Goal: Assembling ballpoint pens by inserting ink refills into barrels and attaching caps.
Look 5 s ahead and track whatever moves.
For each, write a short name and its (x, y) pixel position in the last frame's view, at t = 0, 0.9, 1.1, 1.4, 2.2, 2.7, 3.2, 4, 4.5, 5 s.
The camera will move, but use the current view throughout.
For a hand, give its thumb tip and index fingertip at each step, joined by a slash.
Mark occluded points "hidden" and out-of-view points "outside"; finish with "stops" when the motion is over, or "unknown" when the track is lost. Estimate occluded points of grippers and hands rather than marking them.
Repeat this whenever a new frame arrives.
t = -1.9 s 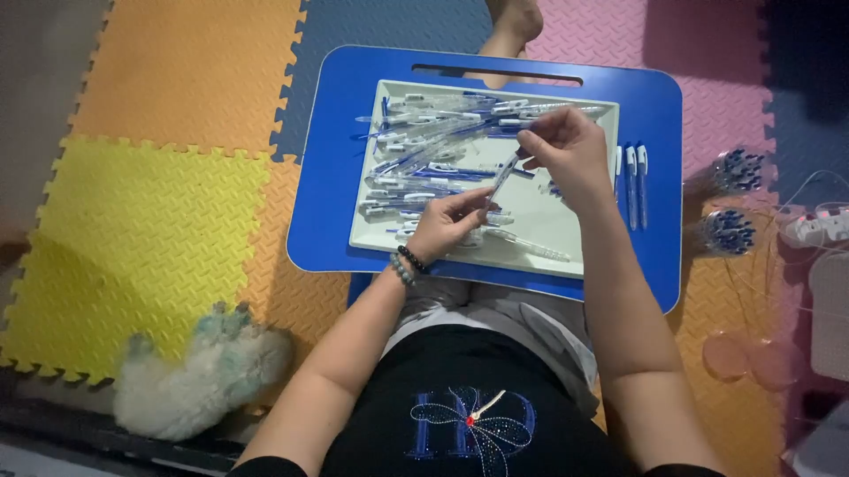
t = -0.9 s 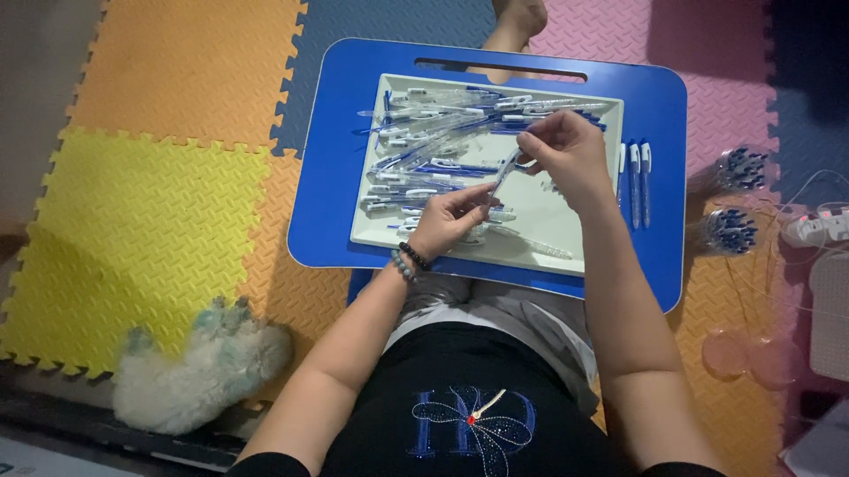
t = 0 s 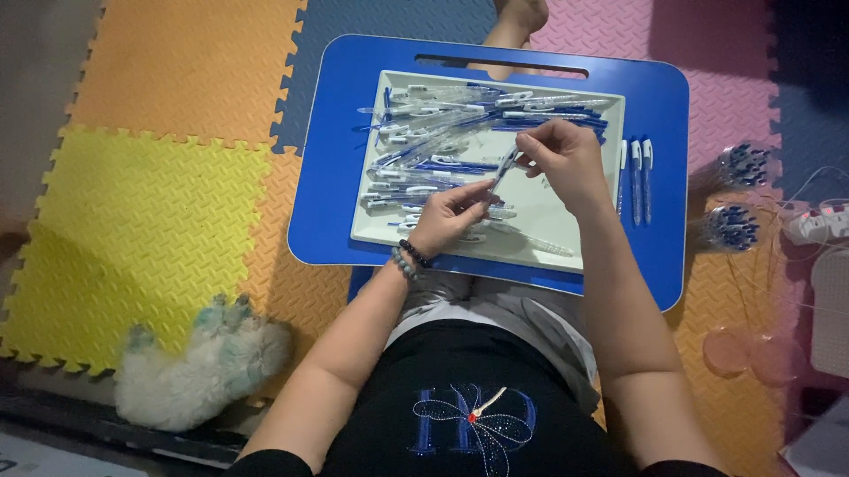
clear pen with white clip and blue plunger: (501, 172) (501, 171) (500, 172) (500, 172) (499, 172) (500, 170) (500, 167) (500, 164) (633, 165) (629, 171)
right hand: (519, 139)/(522, 138) (518, 138)/(514, 142) (517, 138)/(511, 140) (517, 139)/(515, 145) (511, 138)/(514, 148) (510, 134)/(517, 146) (512, 128)/(517, 139) (493, 163)/(506, 133) (628, 152)/(644, 130) (624, 160)/(640, 141)

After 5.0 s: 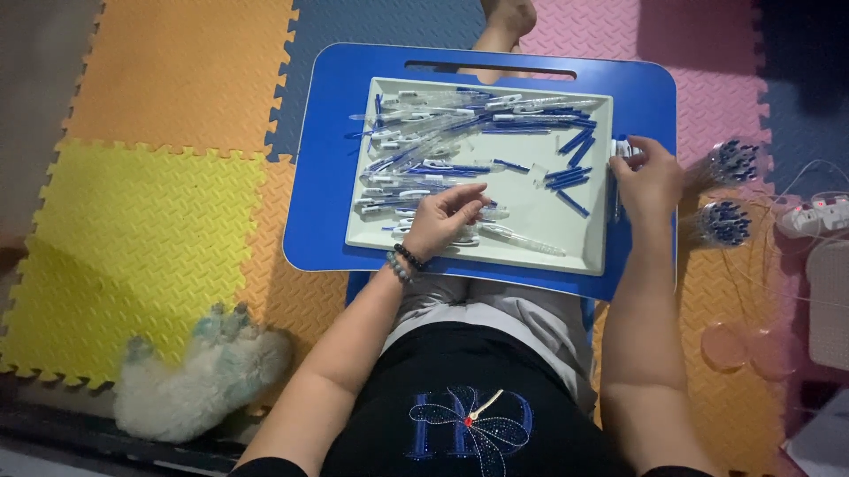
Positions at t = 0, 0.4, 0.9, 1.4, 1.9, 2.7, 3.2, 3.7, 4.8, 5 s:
clear pen barrel with white clip: (529, 118) (531, 118) (517, 133) (459, 181) (476, 186) (488, 187) (469, 184) (477, 179) (486, 180) (488, 183)
left hand: (479, 204)/(484, 184) (479, 203)/(486, 183) (472, 196)/(476, 172) (463, 190)/(468, 185) (481, 202)/(481, 192) (482, 215)/(484, 196) (473, 194)/(483, 181) (475, 206)/(475, 169) (480, 206)/(485, 181) (480, 209)/(486, 183)
right hand: (617, 161)/(632, 142) (561, 128)/(557, 120) (522, 149)/(526, 140) (557, 157)/(556, 152) (536, 161)/(541, 155) (498, 153)/(503, 148) (515, 151)/(513, 141) (541, 135)/(559, 80) (544, 127)/(540, 129) (557, 106)/(558, 100)

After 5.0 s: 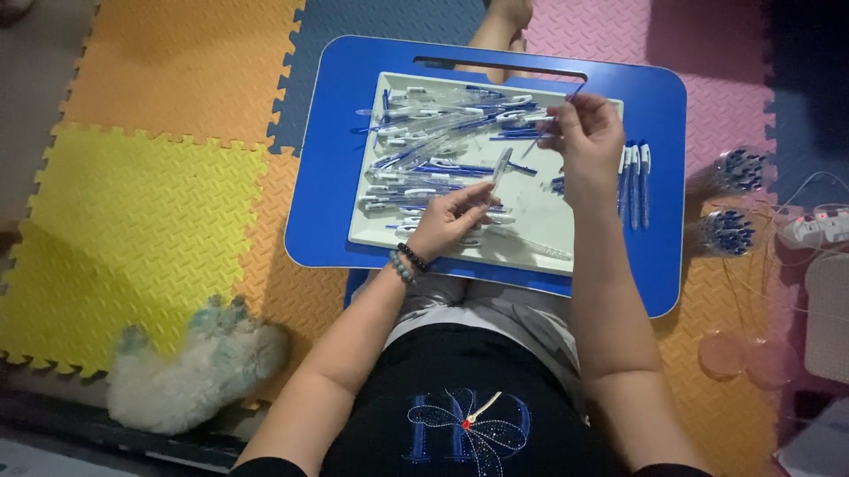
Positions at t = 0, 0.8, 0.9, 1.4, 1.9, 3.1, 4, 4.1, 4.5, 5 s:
blue ink refill: (553, 121) (535, 114) (527, 121) (500, 164) hidden hidden hidden hidden hidden hidden
blue pen plunger: (521, 170) (521, 170) (521, 170) (521, 170) (522, 165) (526, 135) (522, 136) stops
right hand: (565, 105)/(566, 99) (543, 107)/(557, 84) (529, 113)/(563, 65) (512, 136)/(511, 137) (533, 172)/(531, 162) (539, 125)/(551, 110) (530, 122)/(535, 111) (532, 121)/(530, 107) (530, 126)/(522, 112) (528, 124)/(527, 117)

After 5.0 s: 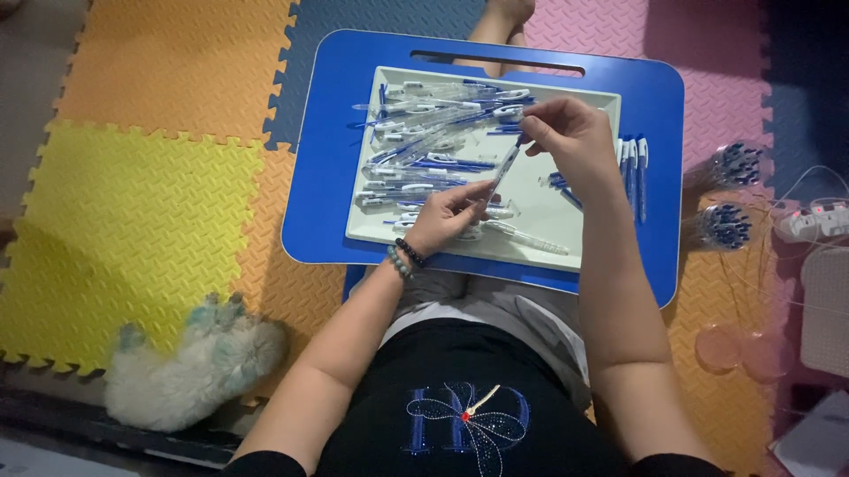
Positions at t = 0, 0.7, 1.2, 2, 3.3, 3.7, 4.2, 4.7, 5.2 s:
right hand: (527, 119)/(526, 112) (524, 122)/(528, 116) (532, 118)/(528, 112) (522, 128)/(528, 123) (526, 140)/(533, 119) (525, 140)/(531, 121) (530, 130)/(535, 120) (530, 129)/(531, 124) (528, 132)/(529, 129)

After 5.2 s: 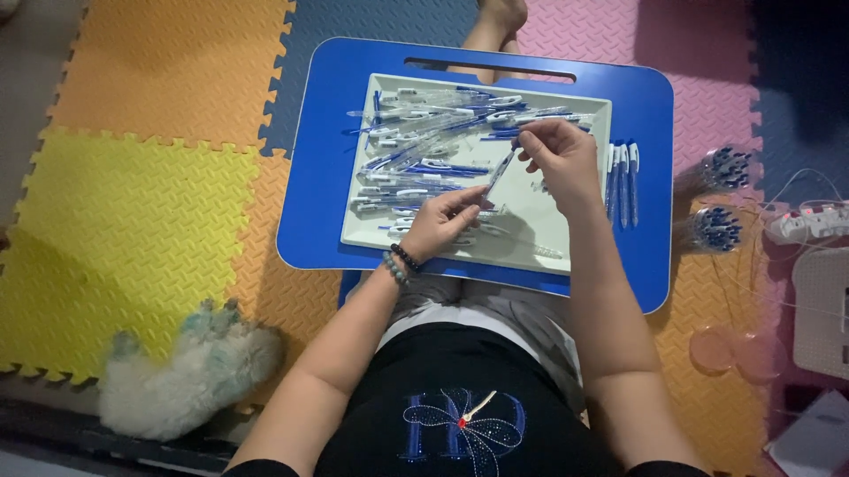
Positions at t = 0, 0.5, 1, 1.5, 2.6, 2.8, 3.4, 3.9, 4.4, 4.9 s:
clear pen barrel with white clip: (497, 176) (499, 175) (497, 175) (497, 175) (516, 169) (605, 149) (612, 172) hidden hidden hidden
bunch of assembled blue and white pens: (624, 183) (624, 183) (624, 183) (624, 183) (624, 183) (624, 179) (625, 172) (623, 177) (633, 178) (763, 194)
right hand: (522, 134)/(523, 131) (523, 131)/(527, 130) (516, 137)/(523, 138) (515, 141)/(519, 143) (514, 166)/(526, 140) (595, 149)/(614, 126) (606, 167)/(638, 154) (613, 174)/(646, 139) (616, 184)/(645, 172) (776, 174)/(758, 173)

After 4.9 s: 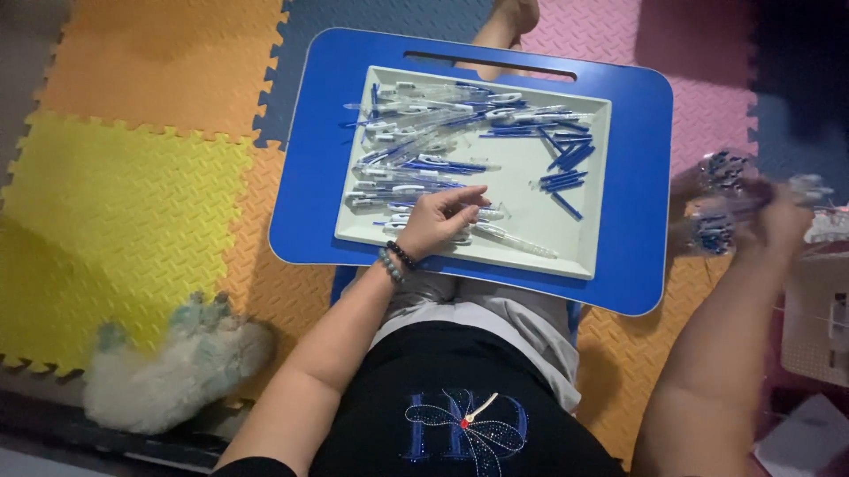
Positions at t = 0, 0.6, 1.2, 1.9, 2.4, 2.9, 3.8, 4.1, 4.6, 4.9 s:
bunch of assembled blue and white pens: (760, 200) (777, 230) (749, 233) (740, 228) stops
clear empty pen barrel: (463, 163) (463, 163) (463, 163) (463, 163) (463, 163) (463, 163) (463, 163) (474, 154) (454, 170) (474, 186)
left hand: (474, 214)/(485, 188) (474, 216)/(485, 191) (477, 213)/(487, 188) (475, 216)/(484, 191) (478, 215)/(487, 189) (473, 199)/(479, 179) (474, 200)/(478, 193) (467, 187)/(469, 175) (456, 181)/(463, 165) (476, 197)/(477, 183)
right hand: (773, 180)/(756, 179) (784, 215)/(772, 210) (747, 213)/(779, 217) (766, 196)/(779, 193) (758, 179)/(814, 188) (538, 188)/(545, 182) (494, 166)/(497, 161) (508, 168)/(512, 166) (509, 167)/(510, 157) (511, 168)/(515, 156)

